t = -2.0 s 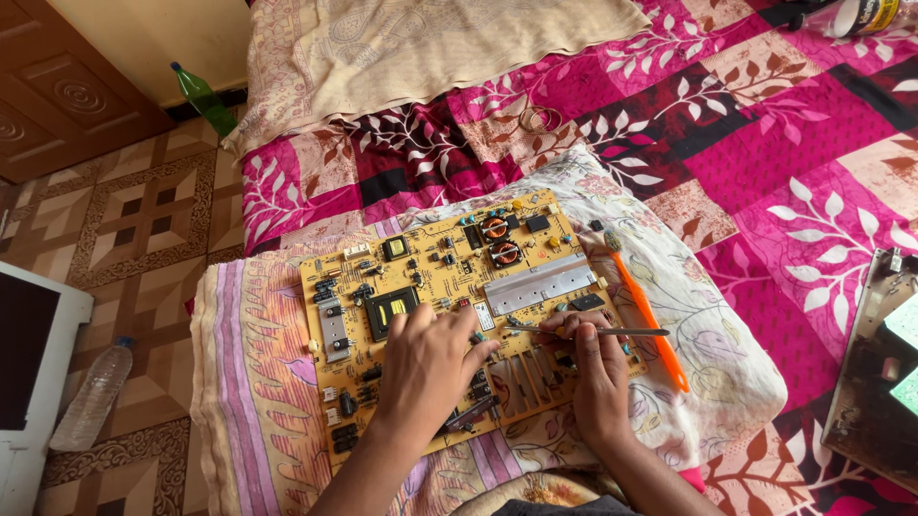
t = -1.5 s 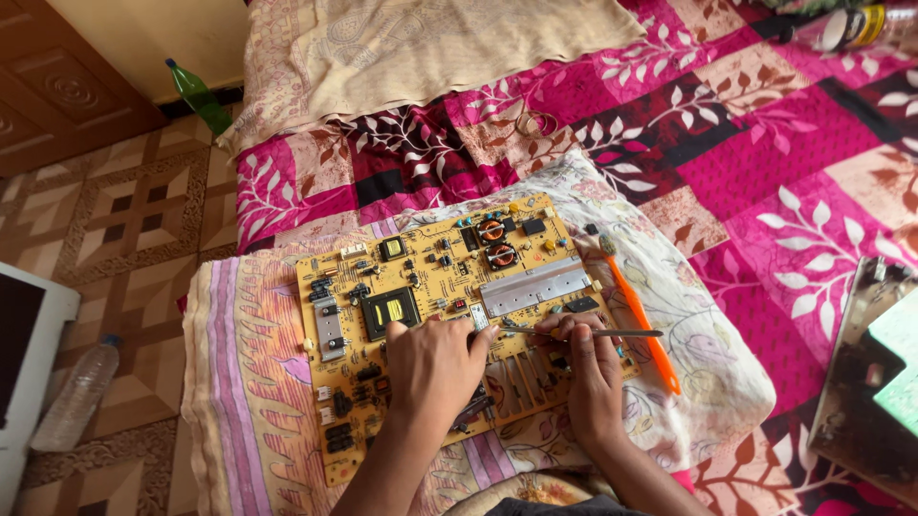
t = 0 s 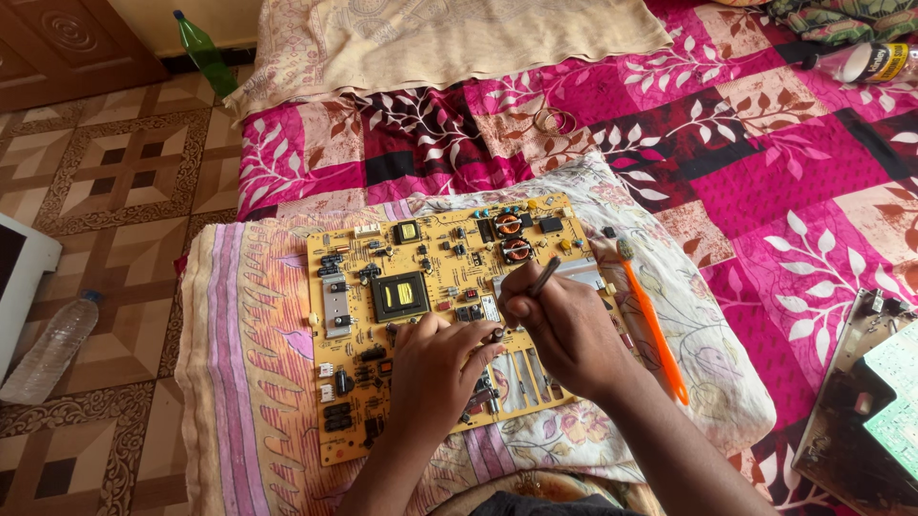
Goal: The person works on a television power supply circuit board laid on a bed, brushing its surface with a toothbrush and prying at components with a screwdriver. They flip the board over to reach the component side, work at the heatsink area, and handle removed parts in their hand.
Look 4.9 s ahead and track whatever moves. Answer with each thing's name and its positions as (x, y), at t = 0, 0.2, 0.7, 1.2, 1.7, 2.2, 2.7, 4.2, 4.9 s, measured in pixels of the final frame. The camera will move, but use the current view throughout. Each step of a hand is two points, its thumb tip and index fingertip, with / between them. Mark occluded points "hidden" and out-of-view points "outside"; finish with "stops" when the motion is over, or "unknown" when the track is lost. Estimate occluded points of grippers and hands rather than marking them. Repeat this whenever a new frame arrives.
yellow-handled metal screwdriver tool: (534, 290) (564, 262) (504, 312) (507, 309) (521, 316) (518, 311) (582, 253) (520, 292) (527, 310)
bunch of dark cylindrical capacitors: (496, 335) (494, 334) (488, 333) (483, 332) (491, 339) (483, 334) (476, 333) hidden hidden
small teal strip: hidden hidden hidden hidden hidden (469, 319) hidden hidden (545, 298)
left hand: (504, 349)/(495, 328) (502, 344)/(496, 322) (494, 344)/(479, 335) (490, 338)/(473, 332) (502, 356)/(472, 338) (492, 342)/(475, 334) (488, 341)/(471, 326) (487, 361)/(480, 338) (484, 360)/(473, 345)
right hand: (513, 297)/(515, 301) (542, 268)/(535, 289) (498, 325)/(503, 318) (501, 322)/(506, 313) (509, 337)/(501, 320) (501, 339)/(502, 327) (576, 269)/(577, 266) (506, 296)/(500, 321) (570, 317)/(551, 339)

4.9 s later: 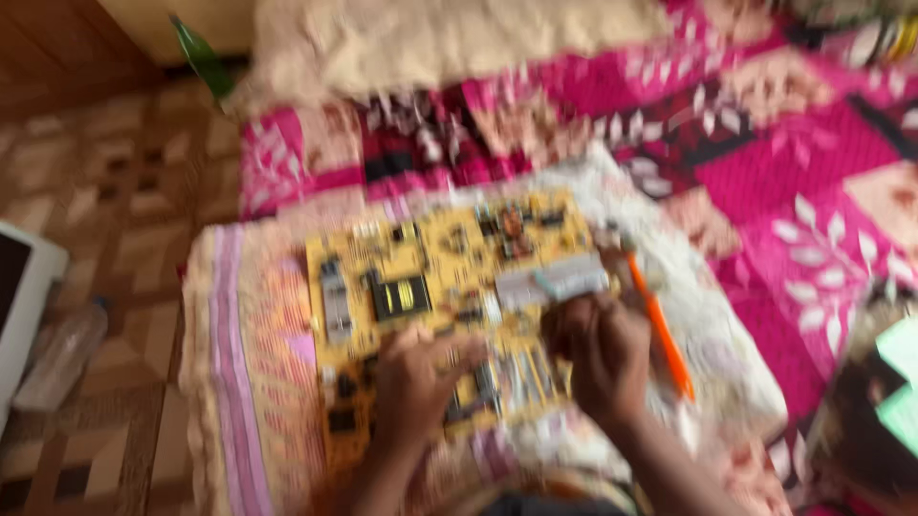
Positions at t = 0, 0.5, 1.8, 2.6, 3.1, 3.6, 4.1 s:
yellow-handled metal screwdriver tool: (530, 299) (534, 312) (518, 323) (511, 318) (523, 333) (503, 320) (540, 300)
right hand: (574, 304)/(555, 328) (519, 316)/(512, 336) (498, 345)/(491, 330) (510, 346)/(513, 339) (507, 351)/(505, 330) (498, 341)/(504, 334) (542, 332)/(531, 310)

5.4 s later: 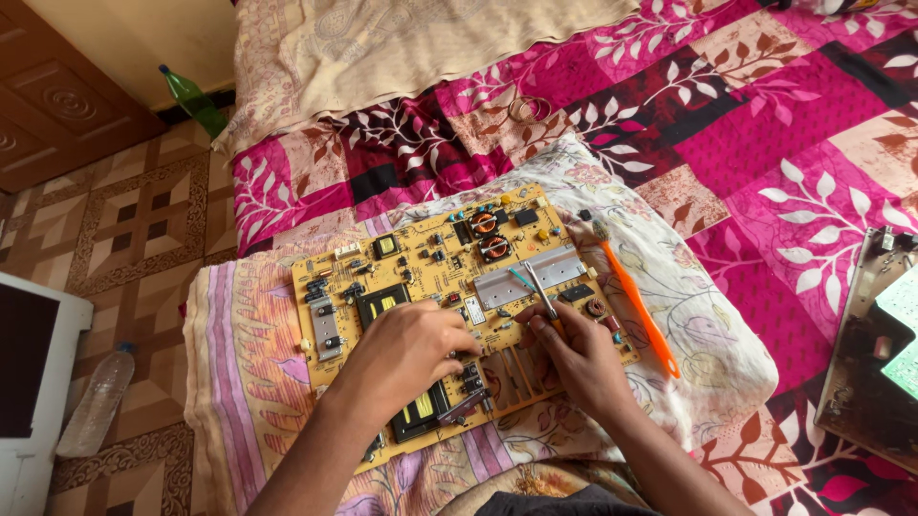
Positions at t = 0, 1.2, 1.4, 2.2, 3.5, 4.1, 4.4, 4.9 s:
yellow-handled metal screwdriver tool: (546, 301) (546, 303) (547, 304) (550, 302) (547, 301) (472, 394) (475, 404) (497, 295)
bunch of dark cylindrical capacitors: hidden hidden hidden hidden hidden (377, 307) (390, 331) (383, 299)
left hand: (459, 370)/(469, 352) (469, 333)/(473, 326) (466, 331)/(452, 332) (460, 335)/(466, 338) (446, 322)/(422, 345) (365, 307)/(379, 300) (412, 333)/(412, 340) (396, 300)/(410, 298)
right hand: (533, 322)/(522, 320) (532, 322)/(522, 323) (533, 323)/(523, 324) (540, 323)/(528, 320) (537, 324)/(526, 323) (484, 421)/(475, 387) (499, 420)/(484, 392) (509, 318)/(509, 303)

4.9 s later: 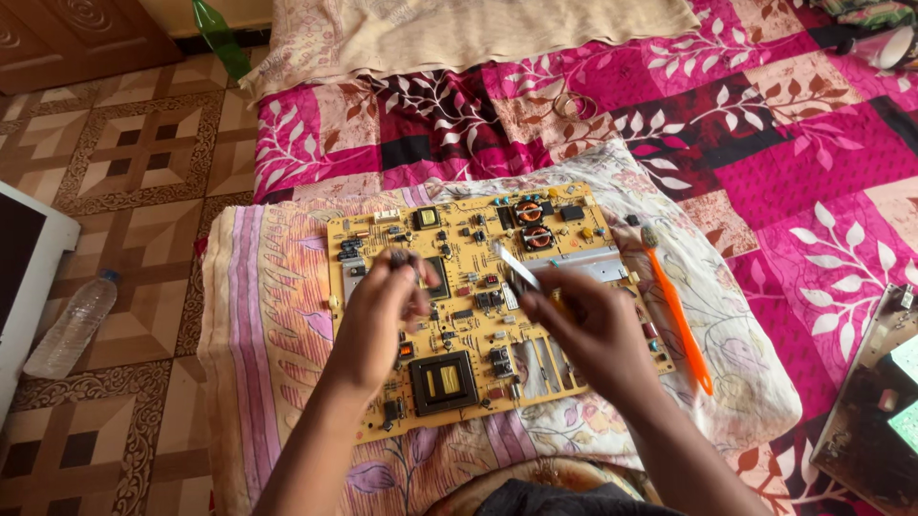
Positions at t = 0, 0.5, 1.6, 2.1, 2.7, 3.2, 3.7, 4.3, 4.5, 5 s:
yellow-handled metal screwdriver tool: (531, 280) (489, 238) (510, 336) stops
orange toothbrush: (676, 308) (676, 308) (676, 308) (609, 242) (509, 317) (522, 308) (522, 309) (508, 318) stops
bunch of dark cylindrical capacitors: (404, 267) (458, 282) (474, 287) (456, 289) (443, 286) (450, 288) stops
left hand: (418, 270)/(430, 271) (441, 261)/(462, 245) (479, 289)/(484, 246) (420, 268)/(456, 240) (382, 273)/(438, 241) (392, 272)/(449, 244) stops
right hand: (525, 306)/(526, 291) (483, 256)/(484, 231) (676, 336)/(692, 293) (634, 266)/(631, 235) (547, 327)/(539, 305) (549, 322)/(540, 303) (550, 324)/(537, 306) stops

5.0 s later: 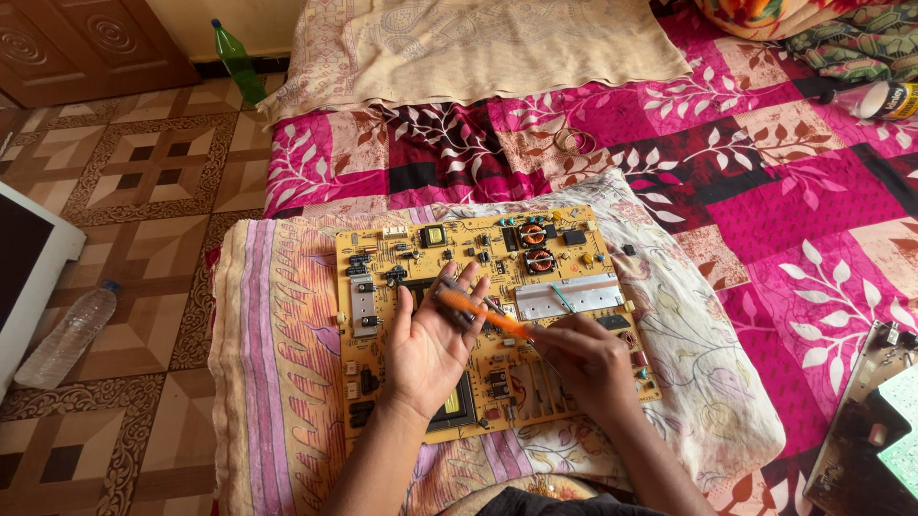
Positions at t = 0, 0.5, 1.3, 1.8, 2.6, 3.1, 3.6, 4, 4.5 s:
orange toothbrush: (514, 328) (514, 328) (528, 319) (543, 301) (525, 294) stops
bunch of dark cylindrical capacitors: (453, 304) (454, 304) (454, 305) (451, 304) (452, 317) (453, 317) (481, 329) (494, 324) (495, 324)
left hand: (398, 286)/(453, 261) (399, 286)/(452, 261) (398, 285)/(452, 261) (463, 323)/(453, 263) (447, 305)/(455, 279) (450, 304)/(458, 281) (507, 335)/(507, 316) (504, 332)/(514, 321) (497, 327)/(507, 316)
right hand: (546, 346)/(533, 326) (548, 345)/(535, 326) (556, 333)/(546, 315) (566, 326)/(562, 307) (522, 374)/(501, 357) (520, 393)/(517, 383) (513, 327)/(514, 317) (519, 324)/(518, 315) (510, 315)/(509, 317)

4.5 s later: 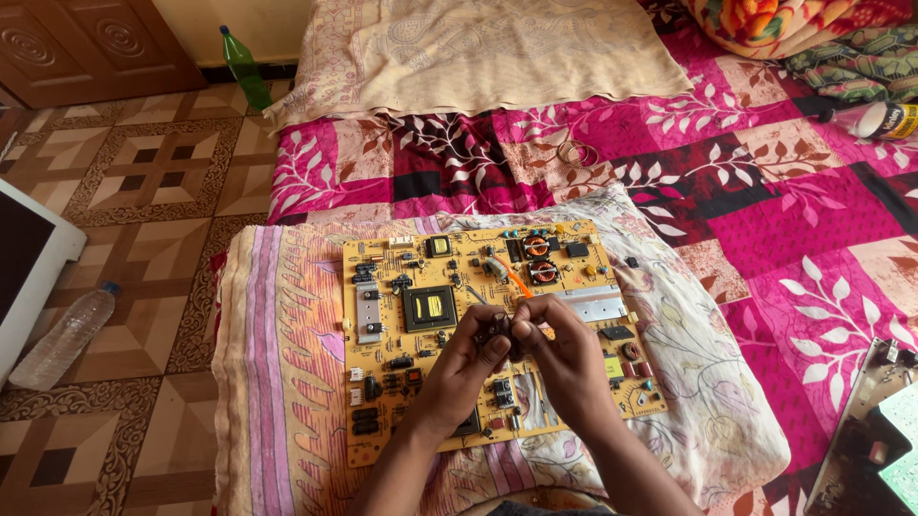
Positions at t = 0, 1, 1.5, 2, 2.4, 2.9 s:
orange toothbrush: (525, 291) (525, 291) (525, 291) (525, 291) (551, 305) (508, 323)
bunch of dark cylindrical capacitors: (501, 334) (476, 329) (463, 322) (459, 318) stops
left hand: (503, 337)/(512, 327) (464, 318)/(481, 316) (444, 307)/(460, 275) (455, 313)/(444, 272) (430, 300)/(438, 262) (416, 298)/(442, 265)
right hand: (515, 325)/(514, 328) (548, 295)/(546, 289) (502, 316)/(495, 293) (538, 313)/(539, 286) (566, 323)/(557, 295) (535, 345)/(516, 319)

